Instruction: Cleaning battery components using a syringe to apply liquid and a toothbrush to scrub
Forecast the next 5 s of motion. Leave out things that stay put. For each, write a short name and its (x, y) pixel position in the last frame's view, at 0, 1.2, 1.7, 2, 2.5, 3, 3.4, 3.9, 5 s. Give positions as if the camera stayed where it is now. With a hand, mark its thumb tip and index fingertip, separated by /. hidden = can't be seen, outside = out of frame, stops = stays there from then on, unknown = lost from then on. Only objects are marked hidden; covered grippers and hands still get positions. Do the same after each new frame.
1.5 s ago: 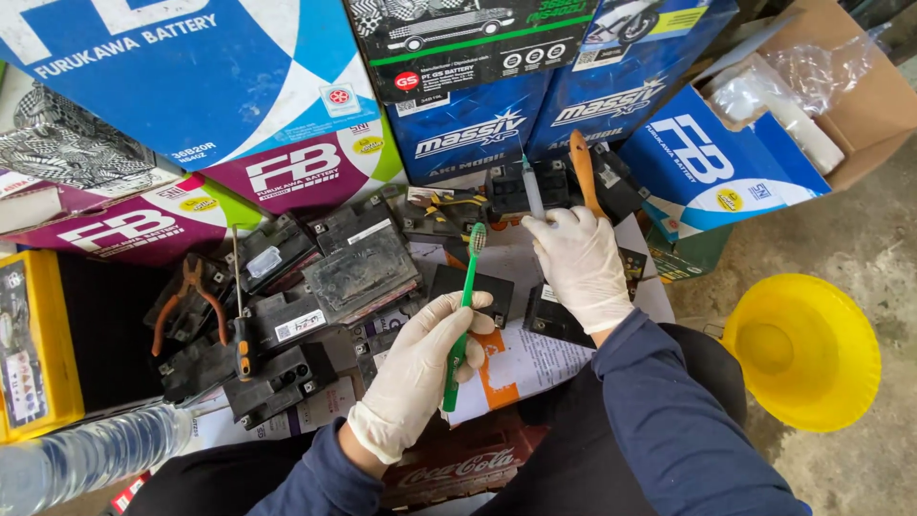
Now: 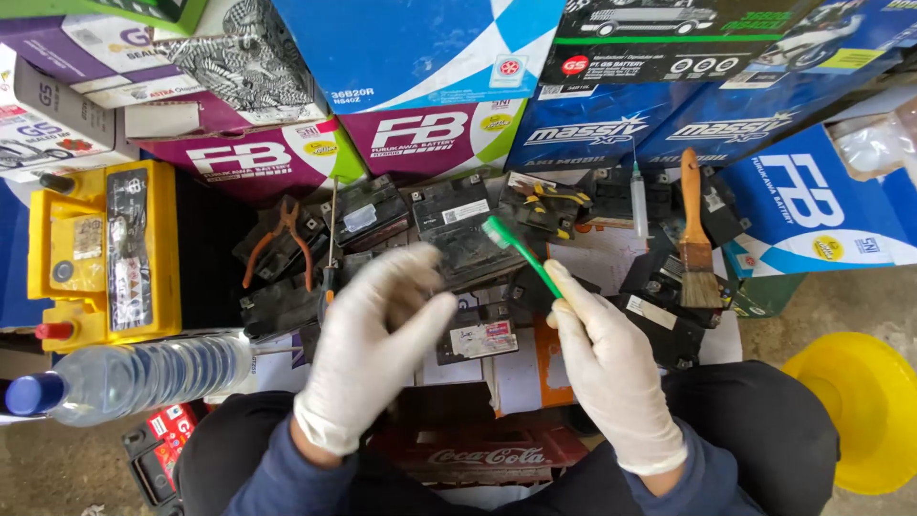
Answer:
green toothbrush: (536, 268) (498, 279) (476, 276) (469, 266) (472, 268) (484, 319) (492, 309) (480, 318) (502, 316)
left hand: (455, 305)/(442, 267) (463, 298)/(431, 222) (463, 297)/(395, 195) (465, 299)/(399, 196) (464, 300)/(395, 196) (461, 299)/(409, 200) (462, 302)/(413, 204) (459, 301)/(415, 205) (465, 300)/(438, 226)
right hand: (564, 313)/(555, 263) (513, 315)/(505, 273) (496, 316)/(483, 274) (494, 306)/(480, 262) (499, 309)/(485, 266) (512, 357)/(504, 314) (517, 352)/(511, 309) (505, 357)/(498, 317) (527, 358)/(525, 316)

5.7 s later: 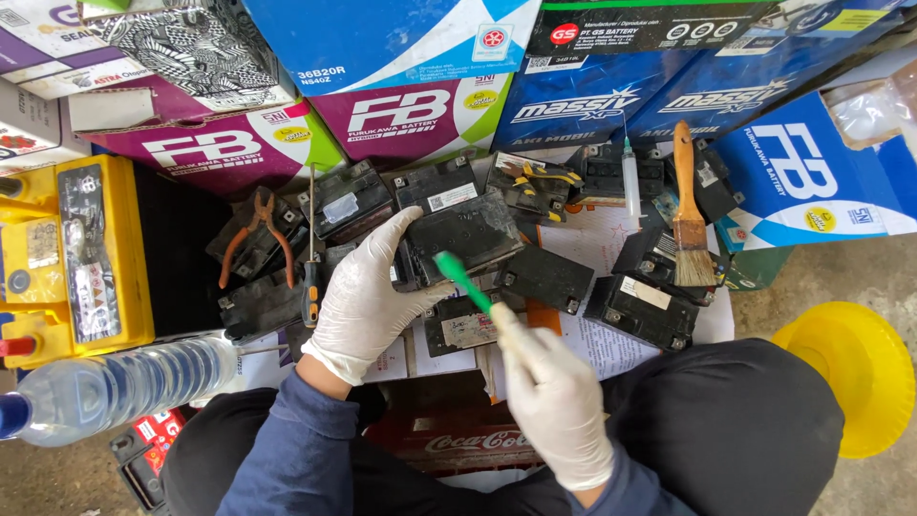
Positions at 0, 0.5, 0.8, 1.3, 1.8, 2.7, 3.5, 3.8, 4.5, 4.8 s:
green toothbrush: (484, 304) (516, 289) (498, 288) (467, 312) (538, 278) (475, 313) (525, 262) (507, 264) (518, 235) (519, 240)
right hand: (510, 343)/(505, 303) (522, 334)/(521, 295) (509, 334)/(505, 295) (491, 348)/(481, 307) (542, 325)/(540, 284) (499, 346)/(497, 305) (537, 305)/(533, 264) (525, 305)/(519, 262) (535, 280)/(520, 236) (547, 282)/(527, 241)

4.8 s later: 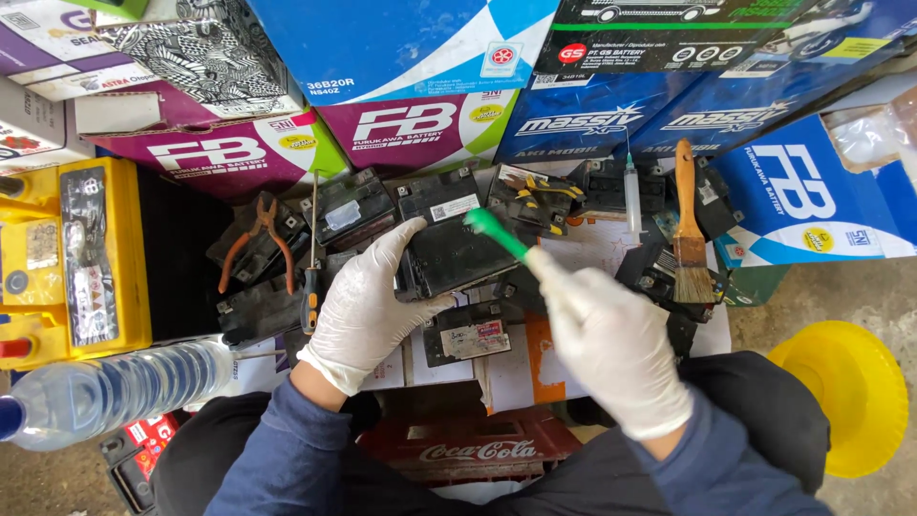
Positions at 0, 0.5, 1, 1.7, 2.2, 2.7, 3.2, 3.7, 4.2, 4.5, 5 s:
green toothbrush: (521, 252) (546, 245) (558, 244) (565, 268) (562, 265) (563, 250) (555, 247) (556, 247) (496, 315) (526, 302) (468, 306)
right hand: (549, 295)/(529, 253) (576, 261)/(551, 240) (590, 260)/(563, 235) (600, 277)/(572, 252) (593, 273)/(571, 251) (590, 266)/(572, 242) (583, 266)/(566, 236) (576, 272)/(561, 245) (515, 346)/(513, 312) (530, 340)/(532, 305) (495, 337)/(491, 297)

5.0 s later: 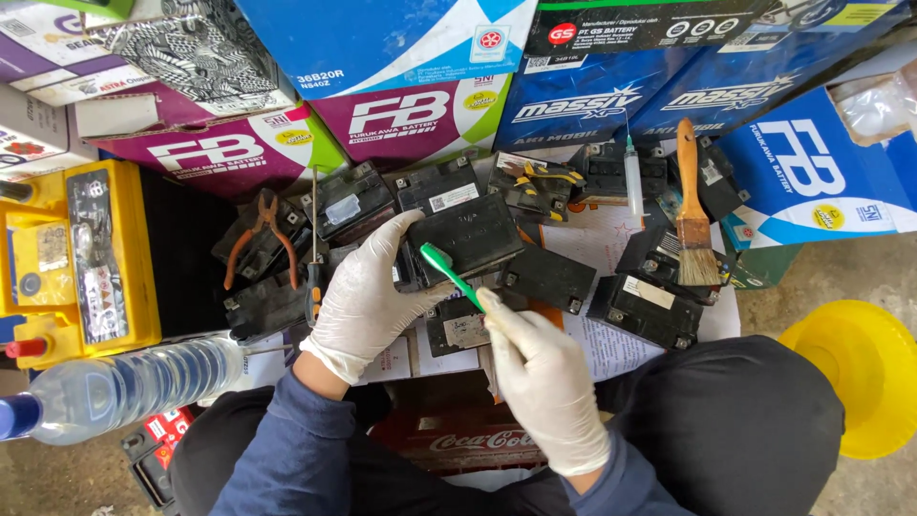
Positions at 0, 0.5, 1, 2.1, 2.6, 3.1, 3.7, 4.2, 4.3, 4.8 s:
green toothbrush: (470, 294) (514, 261) (512, 257) (521, 248) (497, 297) (467, 315) (510, 271) (453, 319) (460, 315) (518, 269)
left hand: (449, 284)/(421, 214) (449, 286)/(421, 215) (453, 287)/(424, 215) (449, 293)/(403, 194) (450, 286)/(423, 216) (442, 289)/(421, 214) (449, 289)/(421, 216) stops
right hand: (497, 325)/(492, 284) (528, 302)/(524, 262) (526, 303)/(519, 261) (532, 290)/(526, 249) (520, 339)/(515, 295) (496, 346)/(490, 305) (524, 318)/(520, 276) (483, 345)/(472, 305) (481, 343)/(469, 307) (527, 313)/(524, 273)

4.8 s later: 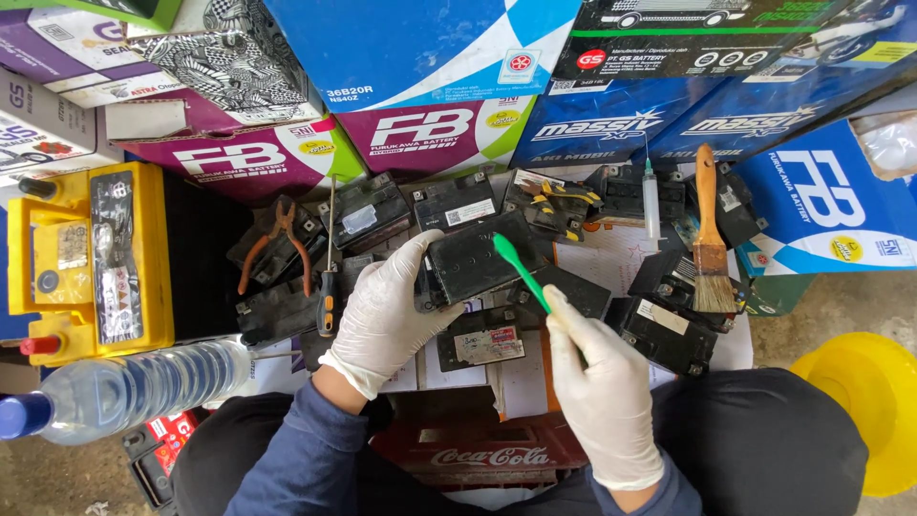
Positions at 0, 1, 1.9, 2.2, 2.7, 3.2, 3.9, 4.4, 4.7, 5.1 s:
green toothbrush: (534, 288) (522, 277) (486, 283) (510, 272) (471, 301) (521, 309) (516, 315) (520, 306) (544, 294) (531, 308)
right hand: (542, 332)/(541, 292) (538, 322)/(537, 279) (509, 319)/(503, 277) (522, 313)/(517, 270) (497, 339)/(484, 297) (542, 346)/(536, 303) (539, 351)/(537, 311) (538, 351)/(534, 307) (550, 344)/(553, 299) (540, 354)/(543, 310)

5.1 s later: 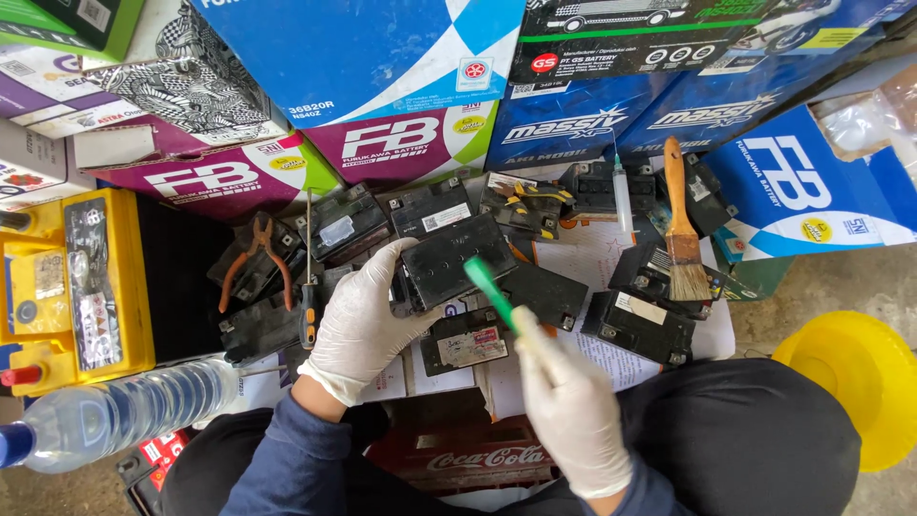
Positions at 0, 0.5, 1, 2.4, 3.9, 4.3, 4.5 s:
green toothbrush: (506, 311) (474, 325) (516, 274) (525, 299) (505, 307) (503, 308) (511, 293)
small black battery: (454, 261) (453, 260) (452, 262) (456, 262) (453, 275) (432, 274) (432, 272)
right hand: (518, 356)/(517, 313) (502, 355)/(497, 313) (524, 316)/(518, 275) (542, 342)/(535, 299) (530, 340)/(524, 299) (524, 342)/(517, 302) (529, 326)/(522, 290)

